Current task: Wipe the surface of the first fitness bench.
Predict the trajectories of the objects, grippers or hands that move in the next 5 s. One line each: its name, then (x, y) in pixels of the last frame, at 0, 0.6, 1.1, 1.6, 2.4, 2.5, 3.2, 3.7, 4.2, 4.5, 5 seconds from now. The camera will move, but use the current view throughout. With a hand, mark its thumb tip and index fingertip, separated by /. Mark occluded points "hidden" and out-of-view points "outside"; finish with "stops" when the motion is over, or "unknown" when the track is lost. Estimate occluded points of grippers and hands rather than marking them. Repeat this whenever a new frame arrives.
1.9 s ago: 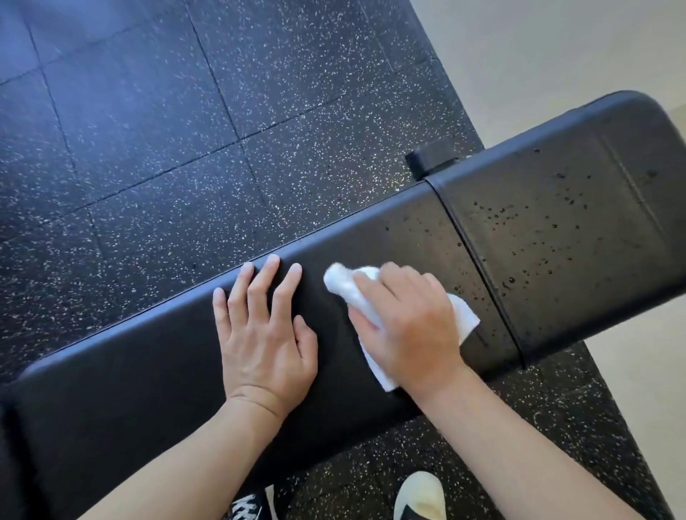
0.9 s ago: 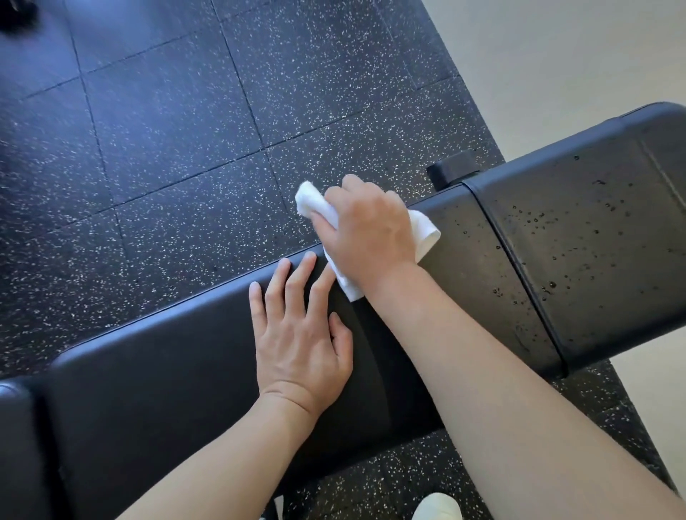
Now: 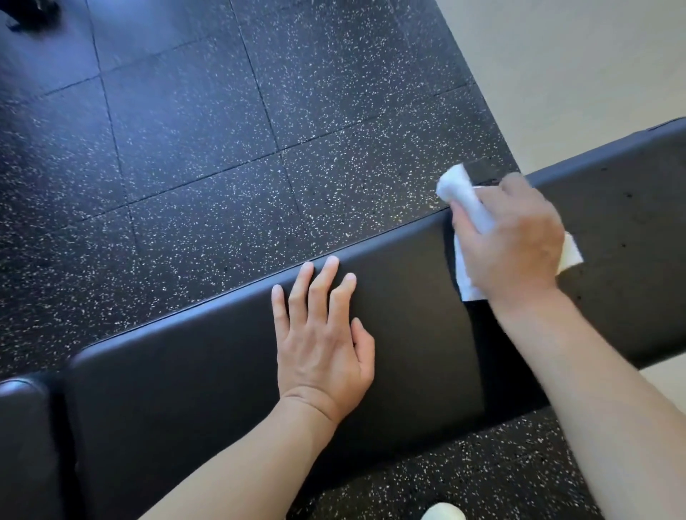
white cleaning cloth: (480, 218) (451, 211) (486, 282) (487, 369) (567, 386) (558, 349) (542, 390) (542, 404) (446, 463) (541, 430) (486, 450)
left hand: (353, 323)/(345, 280) (353, 322)/(342, 282) (353, 319)/(353, 276) (354, 323)/(349, 277) (354, 323)/(348, 276) (352, 323)/(349, 277) (352, 323)/(348, 278) (351, 325)/(349, 278) (380, 354)/(395, 296) (379, 359)/(404, 307) (377, 356)/(396, 301)
right hand: (472, 197)/(479, 220) (440, 196)/(456, 215) (471, 264)/(483, 280) (478, 345)/(476, 350) (582, 360)/(571, 390) (568, 332)/(564, 359) (550, 367)/(539, 381) (552, 374)/(534, 376) (446, 436)/(451, 450) (544, 418)/(534, 436) (487, 430)/(488, 452)

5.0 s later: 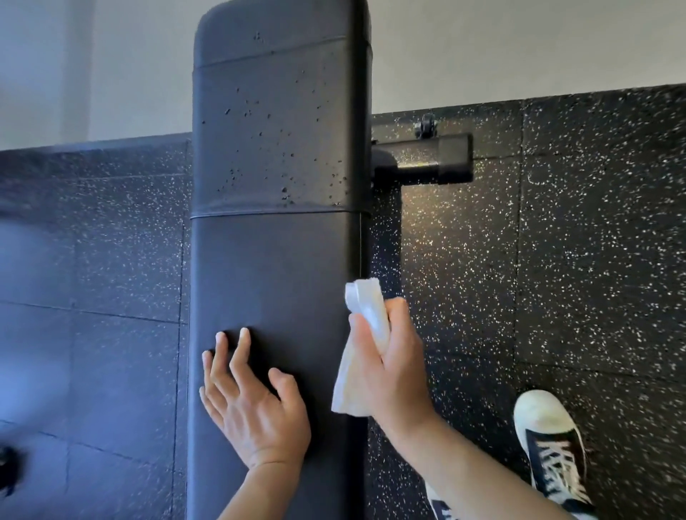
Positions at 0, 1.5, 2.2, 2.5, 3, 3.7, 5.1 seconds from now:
white cleaning cloth: (370, 327) (376, 288) (370, 242) (372, 380) (366, 463) outside (243, 440)
left hand: (273, 375)/(241, 336) (271, 373)/(241, 334) (271, 374)/(240, 335) (271, 372)/(241, 334) (266, 372)/(241, 333) (279, 515)/(269, 464) outside/(201, 486)
right hand: (357, 316)/(369, 328) (372, 276)/(381, 294) (372, 226)/(379, 238) (368, 367)/(377, 382) (362, 450)/(369, 454) outside (233, 437)/(224, 431)

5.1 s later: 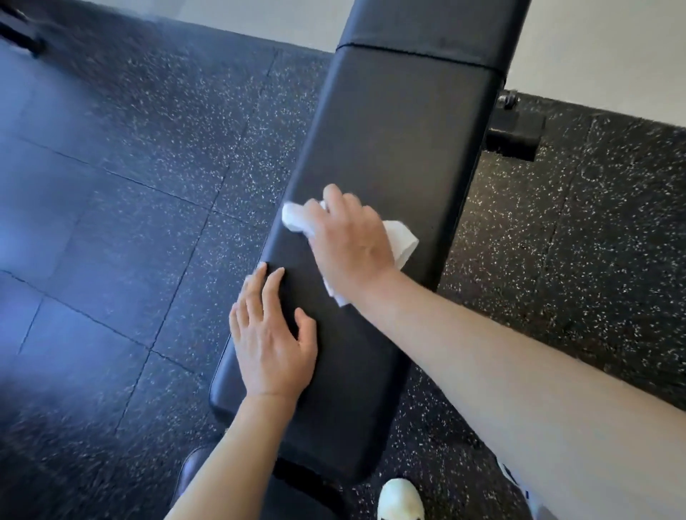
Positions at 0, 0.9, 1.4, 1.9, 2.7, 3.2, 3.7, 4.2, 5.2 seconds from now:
white cleaning cloth: (332, 238) (253, 272) (215, 355) (227, 297) (225, 323) (274, 185) (282, 178) (257, 240) (302, 147)
left hand: (294, 313)/(273, 273) (260, 339)/(239, 315) (225, 393)/(212, 385) (249, 379)/(226, 415) (230, 371)/(223, 379) (237, 314)/(249, 317) (248, 282)/(265, 289) (245, 280)/(263, 289) (294, 172)/(305, 192)
right hand: (324, 232)/(320, 223) (238, 271)/(249, 260) (198, 364)/(218, 348) (210, 317)/(236, 309) (206, 343)/(233, 329) (258, 201)/(282, 190) (267, 184)/(288, 176) (243, 243)/(264, 232) (272, 156)/(288, 157)

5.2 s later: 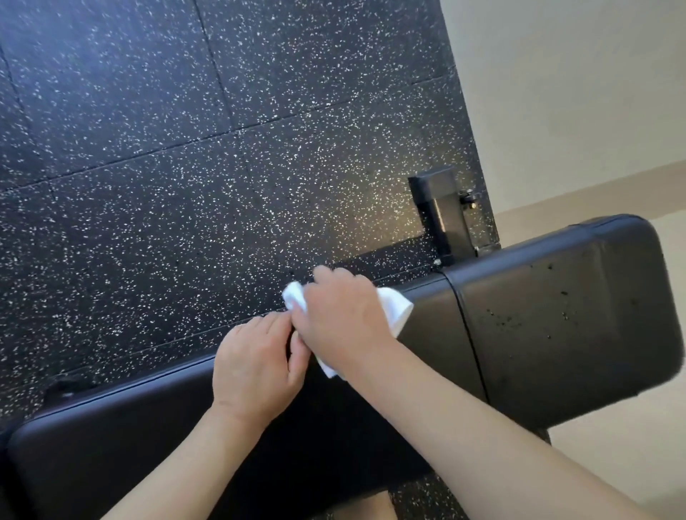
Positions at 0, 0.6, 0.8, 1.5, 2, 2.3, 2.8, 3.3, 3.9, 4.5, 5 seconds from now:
white cleaning cloth: (327, 316) (366, 324) (396, 376) (521, 441) (489, 332) (479, 290) (516, 318) (516, 393) (497, 330) (501, 254) (499, 272)
left hand: (296, 329)/(290, 339) (298, 332)/(300, 315) (308, 344)/(323, 305) (431, 360)/(439, 315) (436, 362)/(437, 311) stops
right hand: (296, 294)/(309, 301) (364, 315)/(374, 323) (398, 366)/(398, 351) (516, 426)/(519, 415) (491, 318)/(498, 303) (484, 278)/(486, 277) (524, 305)/(525, 295) (521, 378)/(522, 359) (503, 325)/(505, 311) (507, 242)/(506, 246) (501, 269)/(509, 275)

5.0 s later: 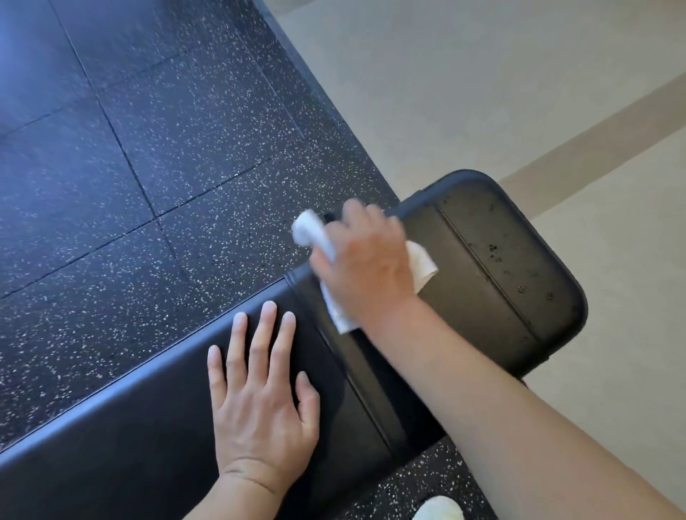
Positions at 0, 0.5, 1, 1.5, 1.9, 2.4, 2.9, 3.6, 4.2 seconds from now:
white cleaning cloth: (332, 255) (298, 276) (474, 354) (496, 343) (498, 319) (483, 375) (447, 465) (443, 463) (451, 450)
left hand: (299, 376)/(283, 316) (297, 375)/(281, 316) (298, 378)/(281, 318) (297, 377)/(280, 317) (298, 378)/(280, 316) (299, 378)/(281, 314) (312, 378)/(320, 322) (386, 399)/(416, 349) (383, 399)/(413, 347)
right hand: (336, 252)/(342, 255) (304, 271)/(312, 271) (482, 337)/(468, 324) (503, 334)/(496, 327) (507, 314)/(497, 315) (492, 366)/(488, 354) (439, 439)/(474, 423) (456, 451)/(441, 452) (460, 436)/(452, 445)

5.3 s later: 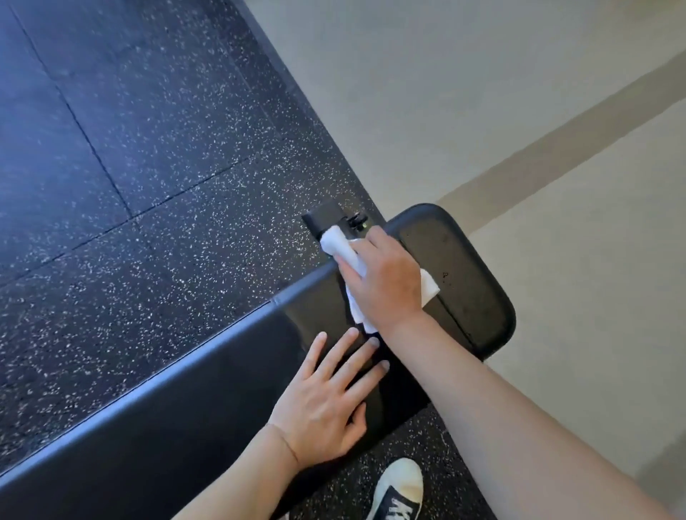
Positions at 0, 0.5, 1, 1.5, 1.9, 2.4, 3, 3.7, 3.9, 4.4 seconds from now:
white cleaning cloth: (357, 268) (341, 255) (351, 243) (326, 265) (275, 293) (360, 314) (467, 327) (476, 327) (454, 281) (460, 278)
left hand: (355, 405)/(380, 361) (285, 345)/(282, 303) (275, 337)/(257, 306) (276, 337)/(258, 307) (275, 338)/(259, 309) (290, 324)/(279, 293) (370, 257)/(349, 252) stops
right hand: (346, 254)/(360, 260) (333, 231)/(347, 255) (329, 233)/(350, 243) (301, 246)/(322, 256) (244, 275)/(267, 279) (359, 311)/(365, 303) (459, 321)/(461, 291) (468, 310)/(466, 304) (447, 263)/(451, 267) (456, 262)/(456, 261)

